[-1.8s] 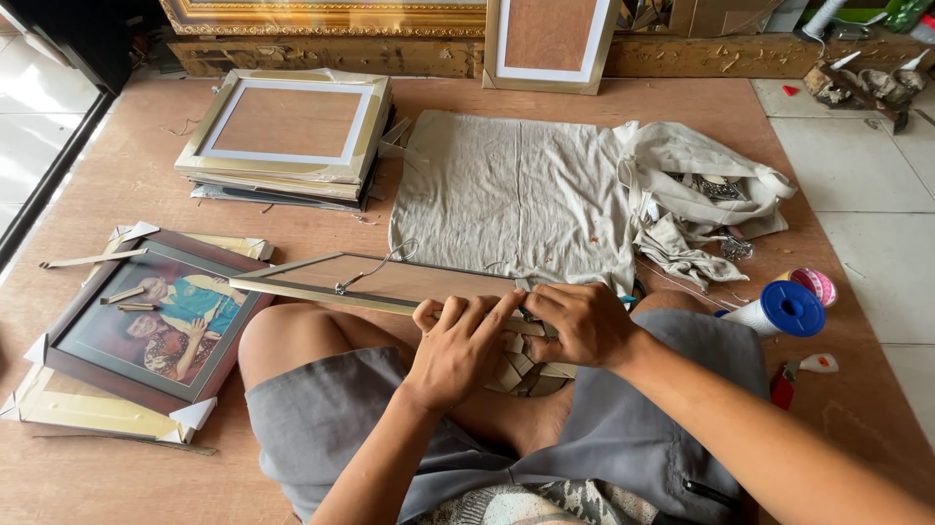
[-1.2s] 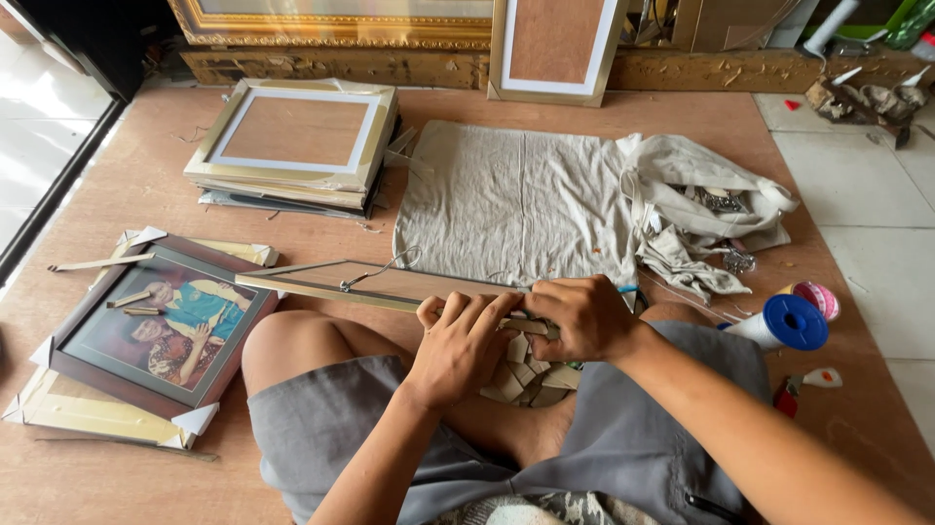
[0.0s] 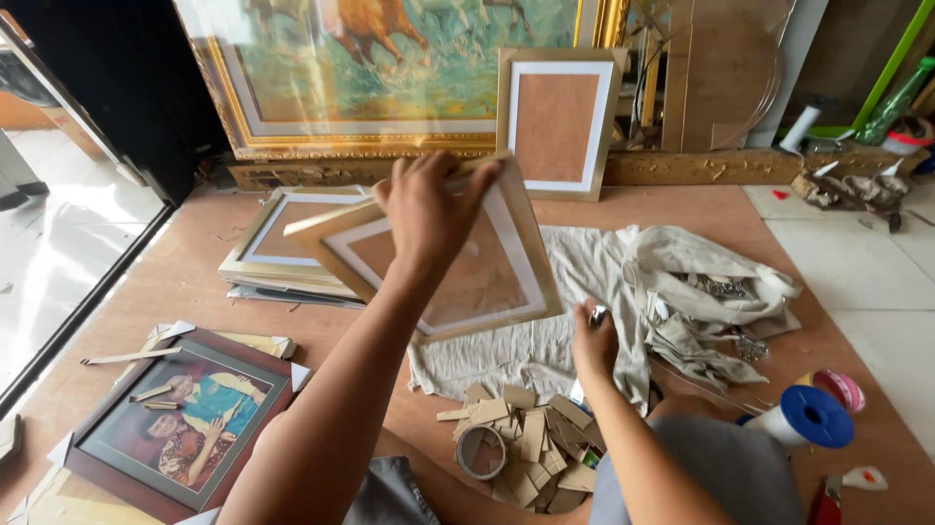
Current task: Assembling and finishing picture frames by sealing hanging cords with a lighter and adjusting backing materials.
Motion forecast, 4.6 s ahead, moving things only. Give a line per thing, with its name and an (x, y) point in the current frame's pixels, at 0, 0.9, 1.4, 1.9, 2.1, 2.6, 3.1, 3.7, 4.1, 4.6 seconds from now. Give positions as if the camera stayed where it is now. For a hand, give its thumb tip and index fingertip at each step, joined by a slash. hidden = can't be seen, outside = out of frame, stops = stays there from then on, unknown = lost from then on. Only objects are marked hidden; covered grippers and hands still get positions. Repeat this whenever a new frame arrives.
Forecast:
gold picture frame with white mat: (446, 262) (441, 284) (441, 285) (453, 282) (463, 282) (467, 279) (465, 280) (465, 280) (460, 282) (457, 283)
small metal and teal stapler: (596, 318) (500, 378) (536, 347) (608, 265) (601, 266) (601, 263) (559, 269) (563, 260) (577, 242) (578, 255)
brown cardboard strip: hidden hidden (511, 365) (563, 230) (551, 232) (550, 230) (554, 215) (549, 218) stops
left hand: (499, 170)/(461, 176) (547, 247)/(505, 235) (539, 238)/(502, 236) (534, 203)/(529, 237) (546, 239)/(545, 219) (547, 241)/(535, 223) (551, 226)/(520, 218) (547, 225)/(531, 218) (553, 227)/(560, 200) (546, 224)/(546, 215)
right hand: (573, 306)/(583, 311) (492, 402)/(500, 385) (521, 373)/(542, 371) (574, 244)/(583, 231) (562, 249)/(574, 235) (561, 244)/(581, 233) (549, 268)/(565, 232) (551, 256)/(568, 227) (563, 237)/(581, 209) (550, 238)/(554, 229)

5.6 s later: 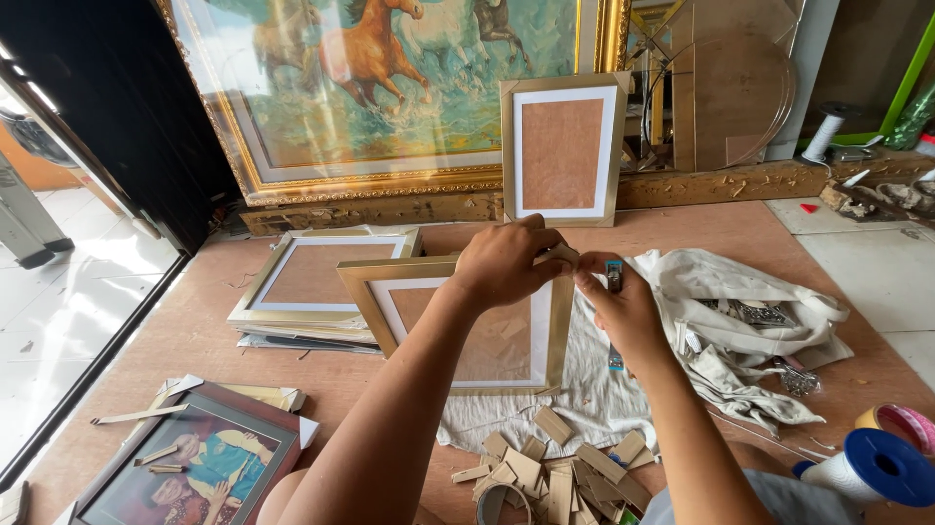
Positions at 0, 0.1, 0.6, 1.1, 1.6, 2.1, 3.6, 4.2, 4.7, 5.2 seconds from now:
gold picture frame with white mat: (467, 327) (469, 327) (472, 343) (440, 413) (443, 471) (440, 470) (441, 469) (440, 470) (436, 465) (399, 462)
small metal and teal stapler: (614, 292) (618, 293) (629, 297) (633, 379) (594, 476) (583, 473) (589, 476) (590, 465) (589, 469) (625, 444)
brown cardboard strip: (561, 254) (562, 255) (578, 289) (591, 417) (597, 519) outside (592, 521) (589, 520) (585, 512) (562, 476)
left hand: (565, 263)/(562, 254) (566, 262)/(562, 253) (576, 300)/(575, 284) (593, 432)/(587, 404) (571, 519)/(589, 504) outside/(591, 504) (567, 518)/(584, 501) (553, 513)/(597, 463) (558, 521)/(593, 459) (554, 487)/(569, 455)
right hand: (578, 280)/(581, 267) (573, 276)/(579, 259) (616, 307)/(608, 294) (622, 417)/(611, 365) outside/(586, 465) outside/(587, 475) outside/(580, 466) outside/(588, 467) (587, 519)/(593, 474) (580, 478)/(587, 430)

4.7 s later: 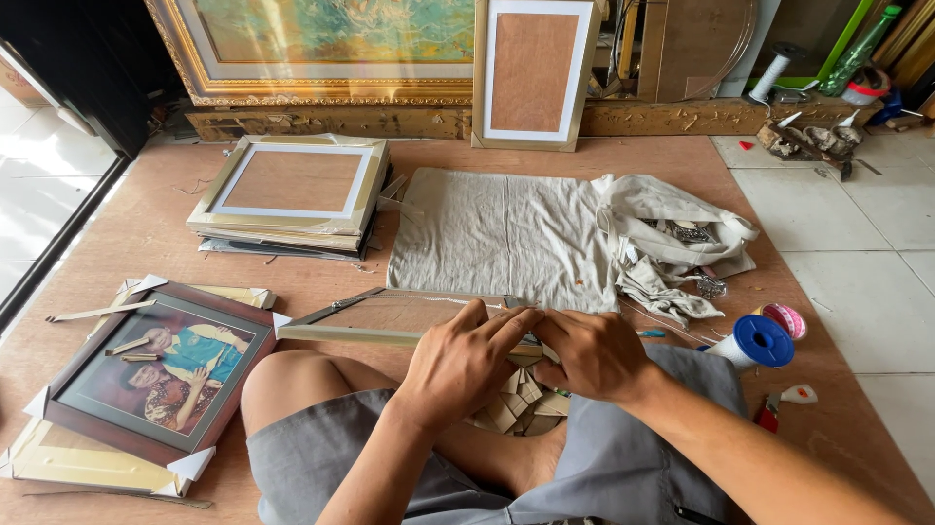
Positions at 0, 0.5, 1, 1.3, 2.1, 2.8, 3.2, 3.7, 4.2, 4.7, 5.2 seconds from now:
gold picture frame with white mat: (406, 319) (377, 304) (434, 254) (446, 250) (447, 248) (445, 255) (441, 250) (427, 234) (420, 241) (393, 261) (377, 306)
small metal and teal stapler: (532, 321) (561, 298) (583, 235) (590, 199) (590, 188) (555, 221) (548, 200) (570, 188) (596, 228) (544, 246) (515, 314)
brown cardboard strip: (526, 351) (510, 319) (535, 228) (542, 204) (542, 205) (533, 208) (531, 202) (538, 188) (533, 211) (527, 278) (521, 342)
left hand: (505, 359)/(535, 312) (503, 323)/(517, 298) (532, 232)/(528, 225) (539, 209)/(533, 204) (547, 197)/(538, 191) (548, 212)/(543, 204) (530, 205)/(522, 188) (523, 193)/(524, 176) (526, 211)/(521, 202) (521, 281)/(516, 263) (503, 337)/(504, 319)
right hand: (527, 355)/(534, 326) (524, 325)/(532, 289) (545, 249)/(551, 230) (560, 206)/(555, 200) (554, 195)/(559, 193) (538, 220)/(537, 191) (531, 204)/(539, 193) (533, 202)/(537, 182) (586, 168)/(583, 189) (531, 293)/(519, 230) (509, 361)/(500, 304)

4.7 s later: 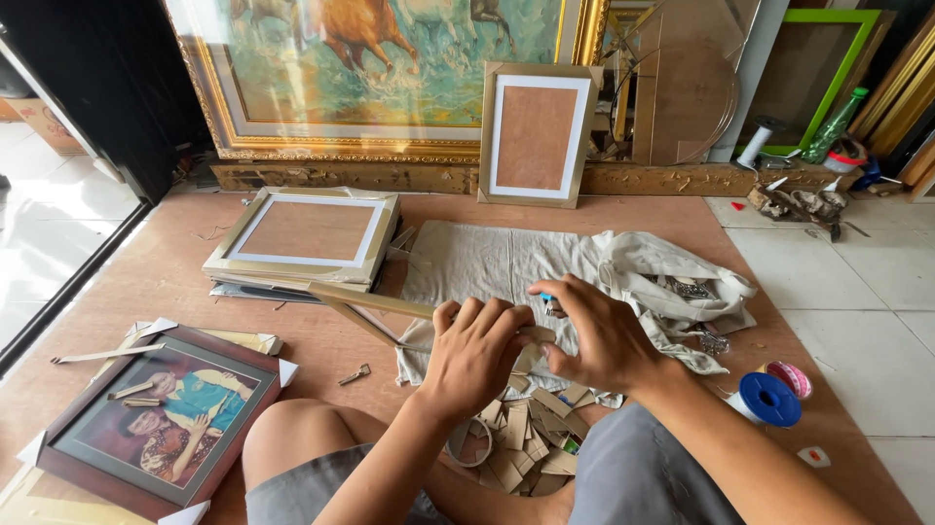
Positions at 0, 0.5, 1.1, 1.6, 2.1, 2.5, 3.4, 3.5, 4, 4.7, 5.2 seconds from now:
gold picture frame with white mat: (409, 316) (391, 360) (405, 371) (404, 371) (403, 368) (426, 321) (397, 298) (402, 310) (403, 312) (406, 311) (411, 306)
small metal and teal stapler: (552, 305) (526, 372) (521, 401) (520, 400) (522, 390) (564, 323) (541, 309) (532, 313) (517, 362) (590, 310) (556, 300)
brown cardboard strip: (536, 335) (532, 399) (522, 419) (521, 419) (524, 409) (532, 310) hidden hidden hidden hidden hidden
brown cardboard strip: hidden hidden hidden hidden hidden hidden (506, 378) (506, 378) (501, 374) (529, 311) (554, 254)
left hand: (531, 339)/(526, 321) (513, 394)/(514, 375) (506, 418)/(506, 393) (506, 418)/(511, 377) (508, 409)/(512, 369) (397, 313)/(322, 300) (475, 269)/(441, 258) (477, 284)/(446, 272) (476, 282)/(442, 276) (488, 282)/(464, 272) (515, 251)/(493, 271)
right hand: (540, 350)/(528, 288) (521, 420)/(511, 361) (520, 423)/(511, 388) (519, 424)/(513, 394) (512, 417)/(521, 393) (533, 325)/(533, 307) (527, 309)/(533, 290) (518, 311)/(524, 299) (509, 372)/(519, 372) (590, 264)/(591, 283) (551, 266)/(559, 267)

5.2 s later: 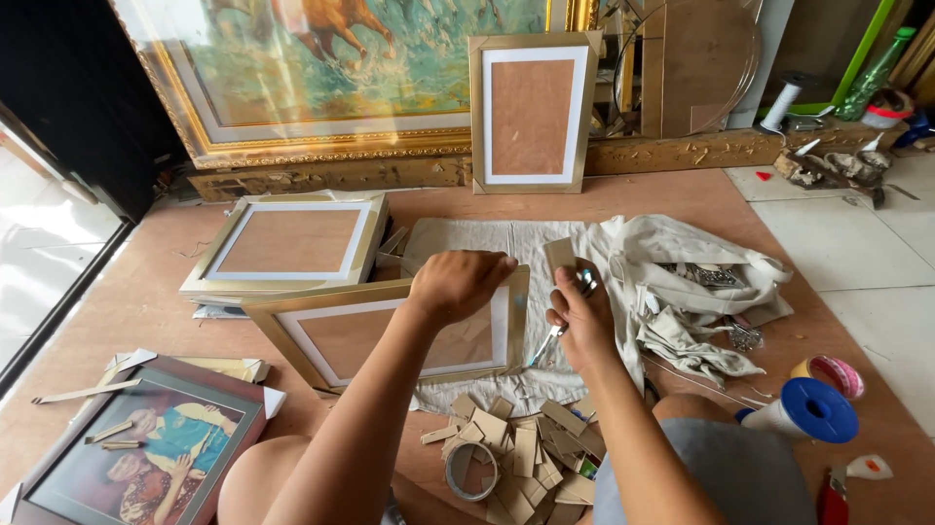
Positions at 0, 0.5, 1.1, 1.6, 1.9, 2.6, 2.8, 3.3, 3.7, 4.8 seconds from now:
gold picture frame with white mat: (394, 332) (396, 334) (400, 338) (399, 334) (399, 333) (398, 332) (395, 335) (400, 334) (397, 335) (389, 354)
small metal and teal stapler: (567, 309) (574, 308) (572, 295) (551, 314) (534, 313) (542, 299) (540, 320) (558, 332) (560, 329) (571, 297)
brown cardboard strip: (560, 258) (532, 277) (526, 276) (528, 266) (528, 267) (523, 265) (523, 267) (524, 267) (521, 266) hidden
left hand: (512, 259)/(489, 283) (508, 232)/(506, 273) (521, 290)/(509, 271) (520, 277)/(504, 266) (523, 275)/(504, 267) (519, 276)/(499, 272) (518, 277)/(501, 269) (535, 277)/(523, 275) (523, 276)/(509, 278) (539, 321)/(524, 312)
right hand: (558, 270)/(568, 271) (543, 285)/(557, 278) (533, 286)/(545, 280) (541, 303)/(546, 280) (526, 309)/(549, 270) (523, 285)/(531, 266) (526, 280)/(523, 270) (526, 283)/(532, 293) (548, 274)/(545, 281) (563, 333)/(560, 297)

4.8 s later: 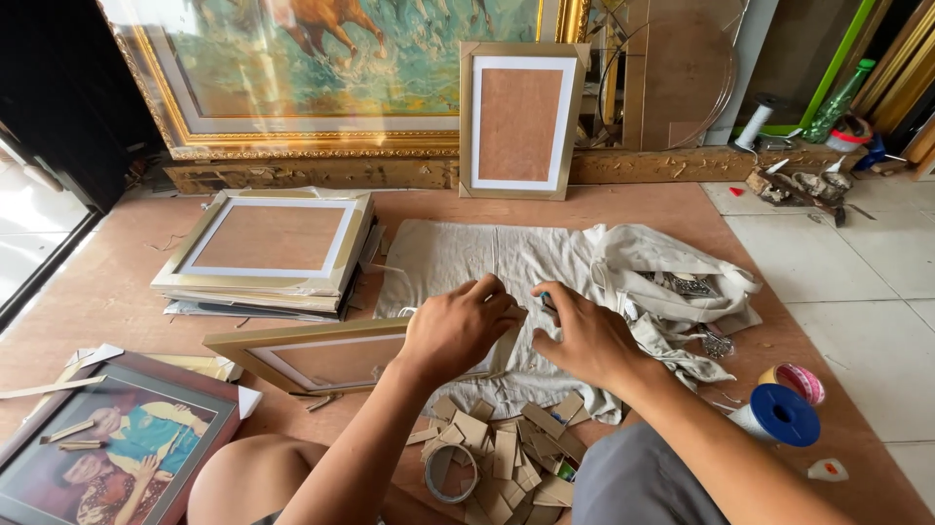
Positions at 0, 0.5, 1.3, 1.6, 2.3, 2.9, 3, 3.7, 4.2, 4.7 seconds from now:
gold picture frame with white mat: (362, 354) (359, 404) (360, 433) (359, 433) (359, 433) (334, 413) (337, 399) (367, 344) (371, 342) (387, 340)
small metal and teal stapler: (546, 302) (533, 362) (519, 413) (517, 416) (522, 410) (537, 399) (547, 377) (548, 291) (546, 285) (540, 293)
brown cardboard strip: hidden (526, 385) (529, 449) (526, 452) (521, 447) (501, 429) (497, 400) (503, 309) stops
left hand: (514, 324)/(500, 315) (519, 393)/(506, 385) (516, 446)/(511, 440) (514, 445)/(509, 440) (512, 450)/(523, 400) (489, 442)/(499, 403) (502, 417)/(494, 388) (500, 314)/(492, 313) (501, 300)/(494, 296) (502, 301)/(494, 293)
right hand: (537, 337)/(535, 301) (536, 398)/(521, 351) (536, 459)/(529, 410) (527, 463)/(527, 416) (516, 469)/(522, 411) (515, 442)/(508, 377) (520, 415)/(518, 361) (518, 304)/(515, 297) (517, 294)/(518, 294) (514, 294)/(514, 286)

